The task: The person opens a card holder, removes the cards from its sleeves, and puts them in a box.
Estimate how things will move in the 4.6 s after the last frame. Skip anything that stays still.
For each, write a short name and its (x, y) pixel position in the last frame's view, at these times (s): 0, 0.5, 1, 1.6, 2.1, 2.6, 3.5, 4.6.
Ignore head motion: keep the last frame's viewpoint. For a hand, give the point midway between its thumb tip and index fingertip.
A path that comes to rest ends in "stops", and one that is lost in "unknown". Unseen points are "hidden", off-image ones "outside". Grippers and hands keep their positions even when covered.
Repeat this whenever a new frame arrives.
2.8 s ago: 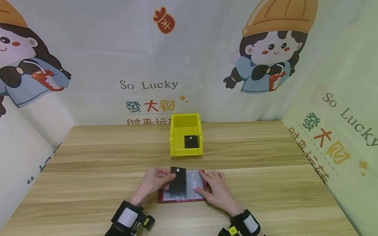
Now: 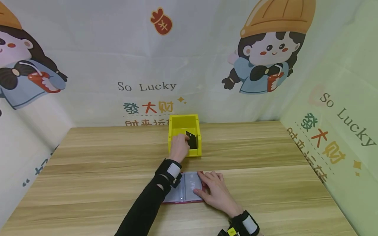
left hand: (184, 138) (185, 144) (186, 146) (177, 179) (177, 186) (177, 187) (176, 172) (166, 170)
right hand: (191, 177) (191, 177) (191, 177) (191, 176) (189, 173) (190, 174) (185, 181) (178, 187)

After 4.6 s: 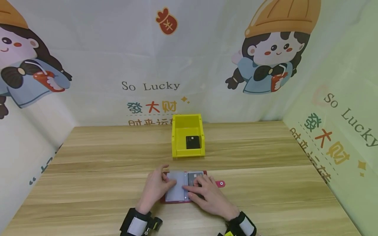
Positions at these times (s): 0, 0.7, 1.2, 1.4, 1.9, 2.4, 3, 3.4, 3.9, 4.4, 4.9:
left hand: (169, 170) (170, 173) (184, 179) stops
right hand: (181, 186) (188, 178) (192, 175) stops

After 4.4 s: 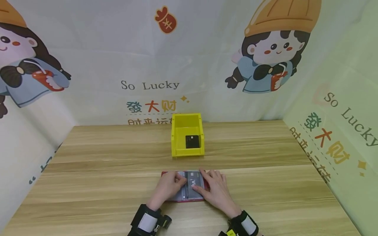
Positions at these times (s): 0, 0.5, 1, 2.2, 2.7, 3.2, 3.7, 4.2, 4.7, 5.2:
black VIP card: (193, 185) (191, 184) (187, 184) (183, 184) (179, 183) (179, 178) (183, 166) (187, 154) (189, 143) (190, 141)
left hand: (182, 177) (183, 178) (178, 176) (176, 172) (173, 172) (172, 167) (175, 157) (179, 145) (181, 136) (181, 133)

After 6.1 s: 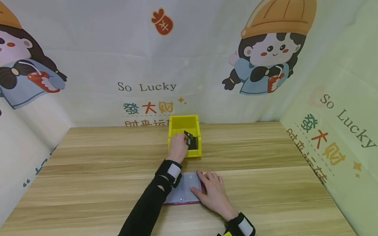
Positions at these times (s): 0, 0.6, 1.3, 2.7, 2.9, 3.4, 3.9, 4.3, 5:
left hand: (183, 138) (184, 144) (184, 145) (176, 185) (176, 185) (176, 184) (176, 180) (174, 174) (167, 176)
right hand: (189, 175) (189, 176) (189, 175) (189, 175) (189, 174) (191, 176) (188, 179) (182, 182) (178, 187)

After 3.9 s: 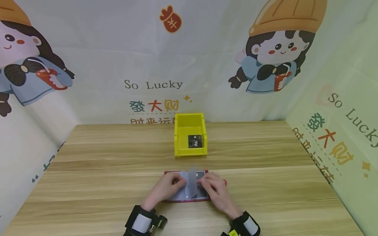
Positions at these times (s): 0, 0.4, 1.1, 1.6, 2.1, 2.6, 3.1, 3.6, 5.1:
left hand: (182, 178) (180, 172) (172, 173) (170, 172) (179, 177) (186, 174) (186, 174) (185, 176) (182, 175)
right hand: (194, 177) (188, 180) (184, 184) (185, 184) (197, 173) stops

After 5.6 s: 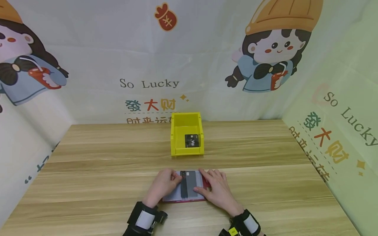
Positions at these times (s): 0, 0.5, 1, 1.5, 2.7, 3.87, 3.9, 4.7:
black chip card: (188, 184) (187, 184) (185, 184) (184, 184) (180, 163) (189, 142) (189, 142) (191, 137)
left hand: (177, 175) (178, 176) (177, 177) (176, 177) (173, 158) (180, 140) (180, 139) (184, 137)

